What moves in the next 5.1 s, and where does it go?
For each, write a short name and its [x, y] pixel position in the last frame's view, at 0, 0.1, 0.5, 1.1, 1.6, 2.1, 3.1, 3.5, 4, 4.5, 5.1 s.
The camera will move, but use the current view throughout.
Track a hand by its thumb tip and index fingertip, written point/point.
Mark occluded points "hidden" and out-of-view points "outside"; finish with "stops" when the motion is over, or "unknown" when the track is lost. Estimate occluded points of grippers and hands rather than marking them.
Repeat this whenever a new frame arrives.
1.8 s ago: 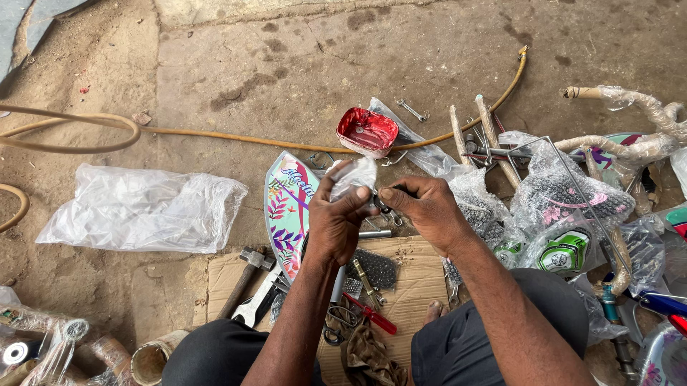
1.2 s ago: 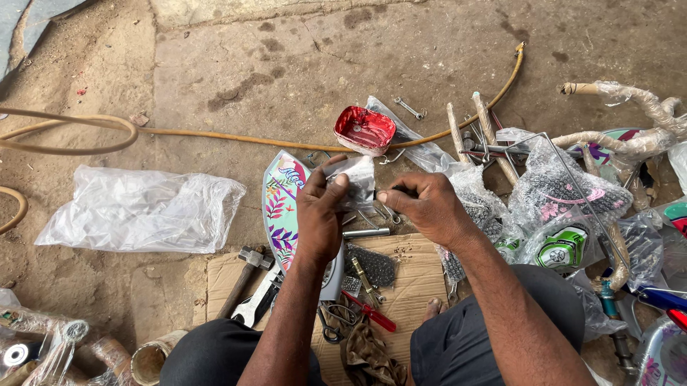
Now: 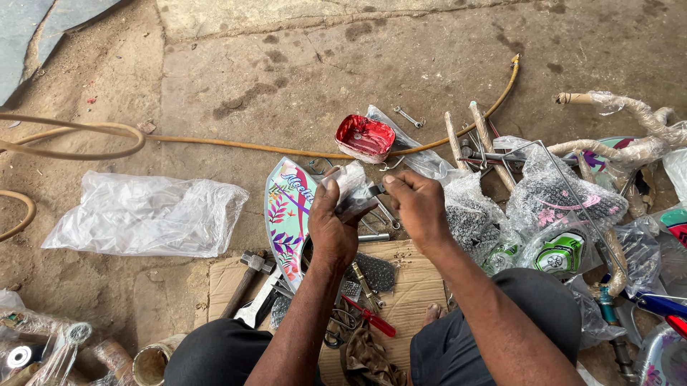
small clear bag of hardware: [352, 188] [352, 194] [359, 196] [373, 206] [374, 207] [379, 199] outside [641, 324] hidden hidden hidden
blue mudguard with red reflector: [663, 307] [663, 307] [663, 307] [663, 307] [663, 307] [663, 307] [663, 307] [663, 307] outside outside outside
left hand: [327, 184]/[339, 170] [326, 181]/[348, 171] [337, 184]/[352, 176] [351, 185]/[376, 186] [350, 186]/[378, 191] [356, 182]/[379, 181] outside [656, 299]/[652, 310] [633, 274]/[629, 284] [646, 273]/[642, 285] [655, 269]/[646, 282]
right hand: [386, 182]/[385, 194] [384, 182]/[382, 193] [366, 200]/[378, 206] [398, 202]/[392, 199] [396, 207]/[389, 203] [387, 210]/[403, 183] outside [640, 359]/[646, 359] outside outside outside

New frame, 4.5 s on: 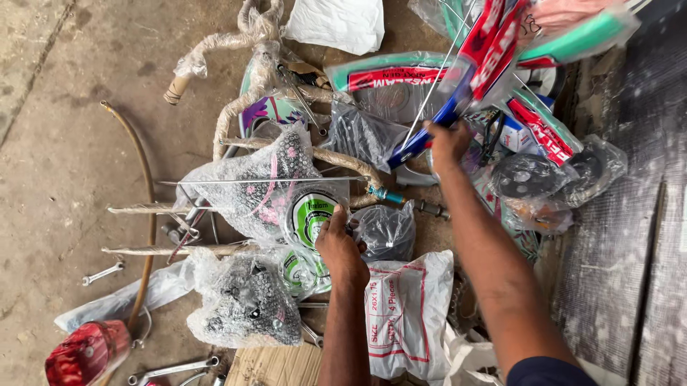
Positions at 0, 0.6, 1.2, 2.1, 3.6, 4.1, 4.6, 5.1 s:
blue mudguard with red reflector: [464, 88] [383, 34] [366, 75] stops
plain grey panel with oval hole: hidden hidden hidden hidden [329, 173] [326, 185] [294, 238] [280, 249]
left hand: [337, 208]/[348, 218] [336, 201]/[347, 210] [336, 192]/[352, 202] [334, 182]/[348, 188] [325, 228]/[347, 221] [381, 239]/[367, 232] [311, 260]/[320, 261] [275, 284]/[289, 275]
right hand: [427, 121]/[445, 112] [372, 66]/[373, 67] [369, 133]/[377, 120] [387, 177]/[399, 151] [399, 242]/[380, 231] [377, 251]/[369, 237] [343, 292]/[334, 281] [310, 315]/[304, 296]

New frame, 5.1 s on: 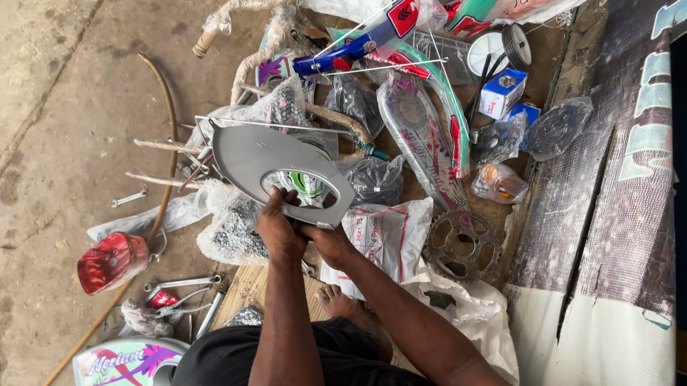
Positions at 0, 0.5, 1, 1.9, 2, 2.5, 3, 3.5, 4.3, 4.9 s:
plain grey panel with oval hole: [279, 166] [305, 134] [321, 144] [256, 107] [207, 101] [217, 170] [202, 137] [174, 131] [110, 120] [134, 111]
bubble-wrapped black and pink saddle: [258, 120] [258, 120] [258, 120] [258, 120] [258, 120] [258, 120] [258, 120] [252, 116] [203, 122] [176, 106]
long clear plastic sleeve with dark part: hidden hidden hidden hidden hidden hidden hidden hidden [266, 108] [239, 128]
left hand: [272, 190]/[285, 188] [290, 172]/[311, 169] [310, 174]/[324, 172] [251, 162]/[265, 145] [230, 168]/[240, 150] [227, 204]/[232, 194] [227, 178]/[235, 174] [199, 155]/[208, 152] [176, 138]/[164, 138] [194, 128]/[182, 129]
right hand: [300, 227]/[297, 213] [319, 224]/[318, 193] [329, 223]/[325, 201] [470, 185]/[463, 169] [484, 184]/[482, 168] [478, 209]/[475, 201] [396, 144]/[395, 141] [285, 92]/[294, 104] [281, 139]/[274, 125] [279, 154]/[275, 140]

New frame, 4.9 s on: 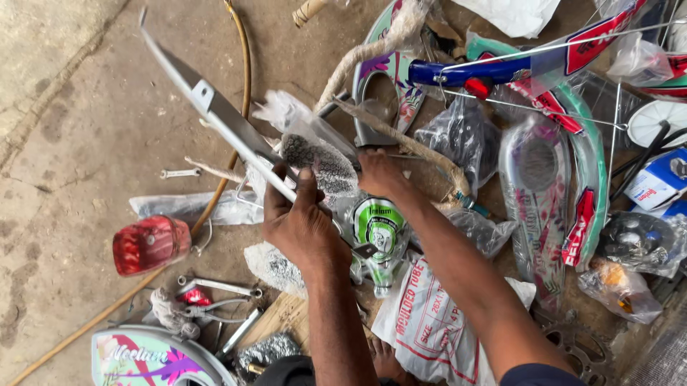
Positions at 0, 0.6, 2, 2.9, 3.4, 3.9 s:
plain grey panel with oval hole: [236, 129] [234, 130] [263, 118] [252, 185] [221, 267] [210, 245]
mint floral panel with oval hole: [386, 56] [386, 56] [392, 133] [388, 185] [476, 100] [293, 186]
paper-wrapped bicycle fork with teal stem: [455, 177] [439, 169] [474, 219] stops
long clear plastic sleeve with dark part: [327, 134] [358, 159] stops
left hand: [307, 170]/[287, 159] [312, 169]/[292, 161] [325, 164]/[308, 149] [320, 248]/[296, 223] [312, 325]/[258, 280] [333, 310]/[309, 279]
right hand: [362, 173]/[360, 153] [408, 132]/[397, 133] [388, 227]/[387, 206] [374, 283]/[380, 258] [424, 190]/[428, 176] [337, 307]/[320, 294]

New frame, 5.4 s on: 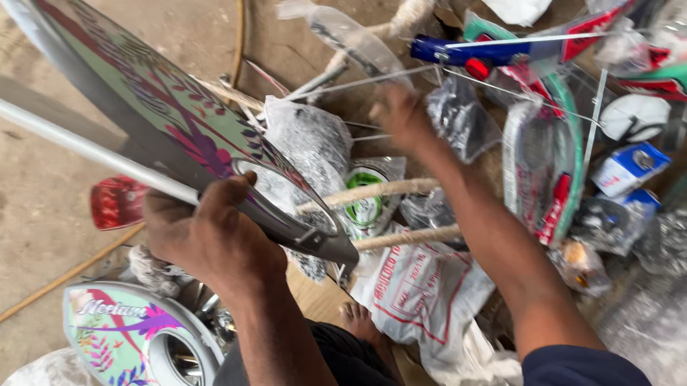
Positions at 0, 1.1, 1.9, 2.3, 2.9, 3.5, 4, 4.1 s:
plain grey panel with oval hole: [102, 145] [205, 159] [336, 164] [356, 138] [408, 131] [427, 134] [432, 120] [459, 135]
mint floral panel with oval hole: [177, 113] [286, 160] [389, 167] [396, 138] [445, 126] [464, 141] [470, 117] [467, 149]
plastic-wrapped floral chain guard: [537, 172] [537, 172] [537, 172] [537, 172] [515, 171] [484, 209] [476, 207] [476, 207]
clear bag of black parts: [429, 209] [429, 209] [447, 223] [467, 138] [506, 186] hidden hidden hidden
long clear plastic sleeve with dark part: [349, 43] [406, 64] stops
left hand: [236, 182]/[201, 165] [304, 209]/[278, 185] [380, 218]/[366, 198] [403, 195]/[387, 174] [444, 196]/[430, 175] [458, 206]/[446, 183] [467, 192]/[455, 171] [488, 196]/[484, 175]
right hand: [373, 109]/[378, 93] [418, 211]/[424, 175] [434, 187]/[428, 177] [445, 140]/[443, 133] [483, 195]/[514, 167] [430, 240]/[443, 221] [469, 178]/[452, 172] [465, 190]/[444, 182]

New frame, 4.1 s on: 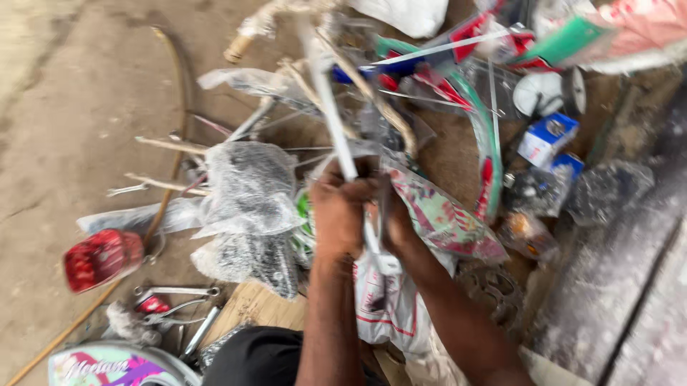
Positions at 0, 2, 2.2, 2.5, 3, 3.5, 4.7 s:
plain grey panel with oval hole: [338, 139] outside outside outside outside outside outside
mint floral panel with oval hole: [370, 150] outside outside outside outside outside outside
left hand: [374, 185]/[371, 168] outside outside outside outside outside outside

